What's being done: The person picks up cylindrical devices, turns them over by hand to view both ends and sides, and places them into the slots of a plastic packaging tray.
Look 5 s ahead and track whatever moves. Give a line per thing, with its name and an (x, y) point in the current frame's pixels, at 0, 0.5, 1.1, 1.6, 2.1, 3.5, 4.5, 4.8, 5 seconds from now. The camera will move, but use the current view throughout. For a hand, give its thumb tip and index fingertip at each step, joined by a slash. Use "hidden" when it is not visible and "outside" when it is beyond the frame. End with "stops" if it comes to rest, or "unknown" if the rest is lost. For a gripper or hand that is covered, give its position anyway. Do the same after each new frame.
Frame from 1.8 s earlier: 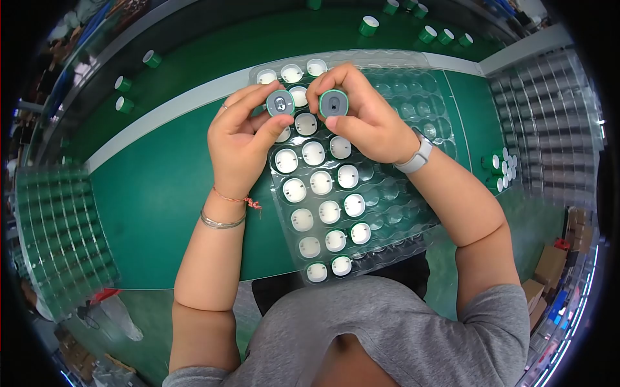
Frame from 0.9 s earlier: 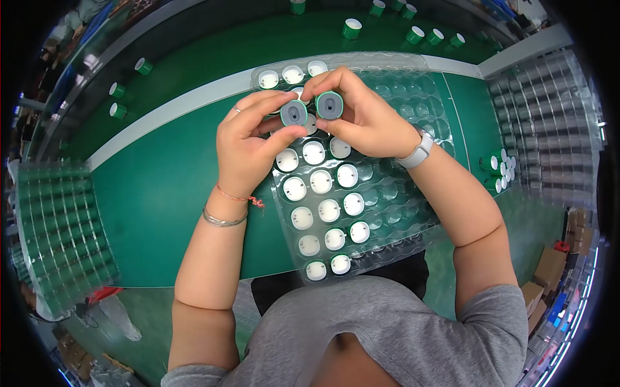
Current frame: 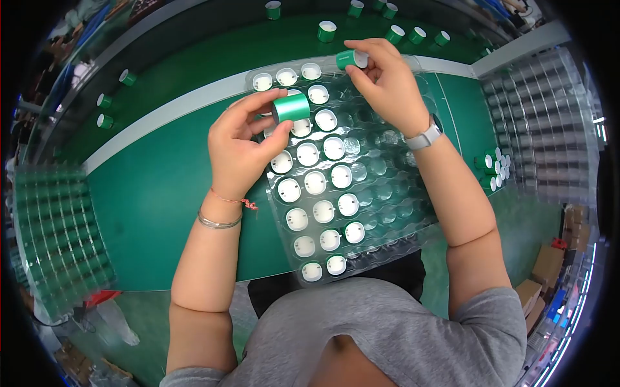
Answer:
green cylindrical device: (352, 60) (339, 67) (361, 265) (361, 258) stops
green cylindrical device: (291, 107) (299, 113) (293, 118) (295, 120) (332, 61) (329, 67) stops
green cylindrical device: (394, 34) (394, 34) (394, 34) (394, 34) (394, 34) (326, 27) (262, 91) (264, 87) (269, 86)
green cylindrical device: (417, 35) (417, 35) (417, 35) (417, 35) (417, 35) hidden (306, 73) (306, 77) (304, 79)
left hand: (290, 126)/(280, 91) (292, 125)/(286, 95) (290, 125)/(283, 100) (292, 128)/(285, 98) (284, 119)/(278, 90) (276, 115)/(279, 100) (277, 111)/(265, 77) stops
right hand: (349, 71)/(346, 46) (340, 75)/(333, 49) (367, 280)/(356, 262) (324, 135)/(323, 85) (330, 65)/(331, 48) (328, 35)/(318, 18) (312, 86)/(303, 63) (314, 98)/(302, 64) (312, 101)/(302, 62)

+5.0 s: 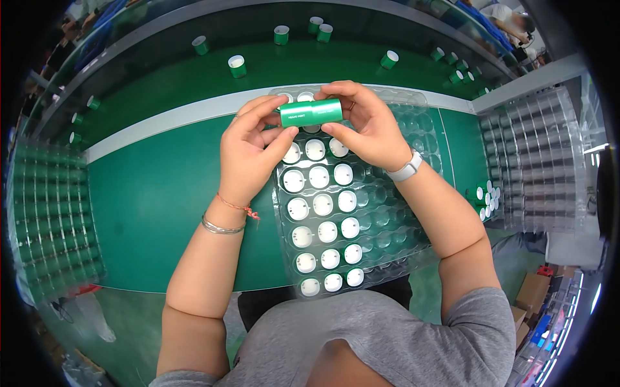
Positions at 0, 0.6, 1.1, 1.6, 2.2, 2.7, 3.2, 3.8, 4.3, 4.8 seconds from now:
green cylindrical device: (296, 114) (299, 115) (300, 115) (298, 129) (288, 118) stops
green cylindrical device: (326, 111) (329, 110) (330, 111) (329, 123) (331, 105) (321, 112) (316, 116) (314, 118) (313, 116) (318, 111)
left hand: (294, 132)/(288, 97) (295, 133)/(289, 100) (296, 133)/(290, 99) (296, 128)/(288, 121) (288, 119)/(285, 102) (304, 135)/(292, 102) (306, 139)/(299, 104) (303, 137)/(296, 106) (302, 136)/(294, 106) (303, 139)/(291, 107)
right hand: (325, 128)/(321, 91) (328, 129)/(324, 90) (329, 129)/(323, 92) (326, 125)/(319, 112) (329, 115)/(325, 90) (325, 129)/(311, 97) (322, 132)/(306, 101) (319, 131)/(306, 105) (321, 129)/(319, 99) (322, 127)/(319, 83)

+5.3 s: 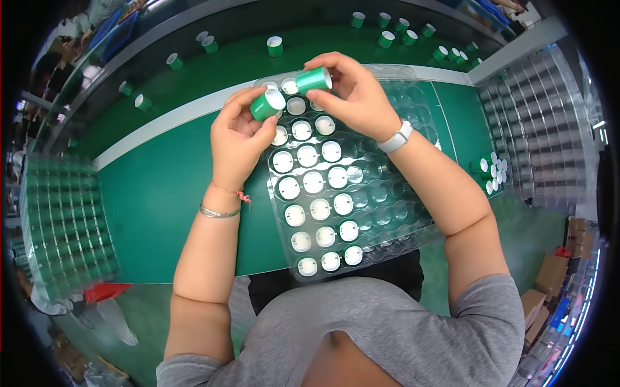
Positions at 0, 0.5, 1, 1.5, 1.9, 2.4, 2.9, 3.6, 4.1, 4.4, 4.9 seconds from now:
green cylindrical device: (267, 104) (281, 106) (279, 105) (306, 111) (351, 113) (329, 121) stops
green cylindrical device: (314, 80) (306, 103) (343, 90) (341, 95) (340, 99) (340, 99) (340, 99) hidden hidden hidden hidden
green cylindrical device: (357, 19) (357, 19) (357, 19) (357, 19) (357, 19) (357, 19) (357, 19) (287, 91) (284, 105) (289, 105) (291, 109)
green cylindrical device: (386, 39) (386, 39) (386, 39) (386, 39) (386, 39) (386, 39) (351, 68) (309, 108) (323, 109) (325, 98) (323, 103)
left hand: (276, 118)/(266, 89) (282, 123)/(274, 93) (286, 123)/(275, 92) (300, 136)/(284, 100) (285, 122)/(273, 96) (269, 109)/(262, 93) (257, 103)/(251, 90) (294, 126)/(267, 89) (290, 125)/(281, 93) (292, 126)/(285, 96) (293, 126)/(288, 100)
right hand: (312, 97)/(307, 71) (307, 119)/(286, 91) (342, 102)/(336, 77) (308, 131)/(302, 102) (348, 126)/(356, 105) (352, 58)/(359, 43) (310, 37)/(317, 13) (294, 98)/(287, 78) (316, 122)/(309, 73) (322, 117)/(317, 90) (320, 121)/(313, 93)

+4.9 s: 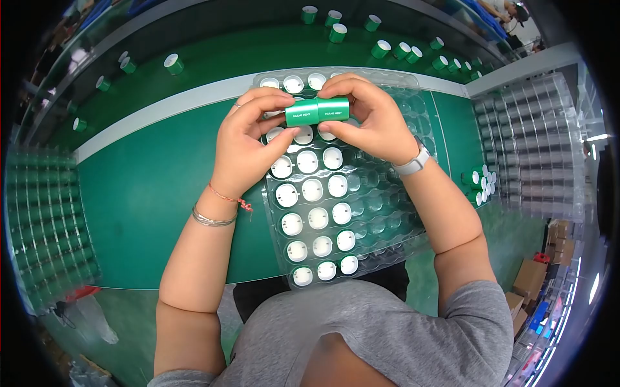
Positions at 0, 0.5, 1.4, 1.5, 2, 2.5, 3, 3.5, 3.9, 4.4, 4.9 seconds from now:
green cylindrical device: (302, 114) (303, 115) (290, 113) (279, 110) (291, 115) (291, 116) (291, 115) (271, 113) (264, 125) (266, 132) (264, 132)
green cylindrical device: (333, 109) (335, 111) (330, 111) (330, 99) (318, 110) (318, 113) (318, 112) (323, 106) (309, 124) (304, 130) (306, 131)
left hand: (295, 130)/(293, 101) (296, 133)/(296, 103) (285, 124)/(284, 96) (282, 121)/(279, 86) (297, 133)/(280, 78) (296, 134)/(286, 96) (298, 133)/(292, 94) (291, 126)/(281, 93) (299, 139)/(289, 109) (298, 137)/(289, 124) (294, 132)/(289, 122)
right hand: (324, 127)/(320, 96) (328, 129)/(322, 98) (325, 110)/(318, 96) (326, 109)/(321, 82) (315, 133)/(307, 97) (315, 135)/(310, 100) (316, 134)/(309, 97) (325, 122)/(312, 84) (319, 136)/(303, 108) (312, 141)/(300, 116) (312, 142)/(299, 116)

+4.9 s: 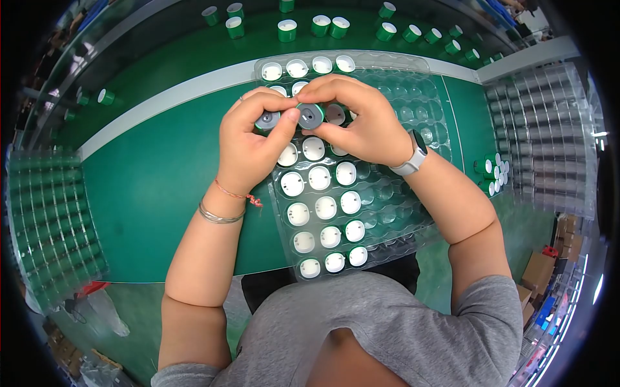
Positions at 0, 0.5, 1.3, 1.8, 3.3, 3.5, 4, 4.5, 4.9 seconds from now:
green cylindrical device: (268, 119) (271, 95) (280, 97) (286, 100) (370, 141) stops
green cylindrical device: (310, 116) (323, 93) (341, 93) (351, 89) (386, 44) (382, 44) (367, 73) (352, 77) (350, 86)
left hand: (298, 117)/(292, 108) (280, 105)/(278, 66) (297, 114)/(276, 69) (300, 115)/(277, 68) (376, 162)/(387, 132) (375, 160)/(384, 127) (281, 96)/(280, 79) (276, 91)/(275, 80) (272, 88)/(274, 79)
right hand: (318, 128)/(303, 101) (318, 118)/(314, 80) (335, 105)/(321, 90) (341, 97)/(331, 84) (385, 43)/(376, 37) (381, 46)/(373, 39) (361, 81)/(358, 65) (342, 99)/(337, 65) (339, 107)/(336, 64)

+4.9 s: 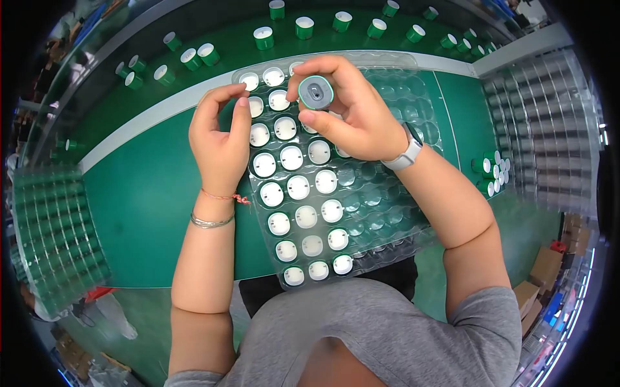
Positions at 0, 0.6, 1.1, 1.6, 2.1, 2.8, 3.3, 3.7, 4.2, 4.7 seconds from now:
green cylindrical device: (316, 93) (316, 112) (350, 178) stops
green cylindrical device: (342, 21) (342, 21) (342, 21) (342, 21) (295, 24) (289, 124) (265, 103) (274, 109) (272, 109) (270, 114)
green cylindrical device: (377, 28) (377, 28) (377, 28) (377, 28) (360, 58) (319, 134) (315, 91) (307, 98) (305, 100) (301, 105)
left hand: (243, 101)/(244, 91) (243, 98)/(243, 90) (244, 99)/(244, 89) (240, 97)/(240, 87) (240, 98)/(240, 88) (292, 145)/(277, 102) (274, 123)/(267, 87) (280, 127)/(272, 90) (280, 126)/(271, 87) (268, 119)/(266, 91)
right hand: (304, 116)/(296, 72) (306, 151)/(298, 91) (352, 201)/(352, 158) (375, 80)/(390, 68) (295, 38)/(290, 9) (296, 138)/(284, 104) (322, 93)/(304, 79) (313, 92)/(301, 84) (312, 96)/(301, 84) (310, 108)/(302, 90)

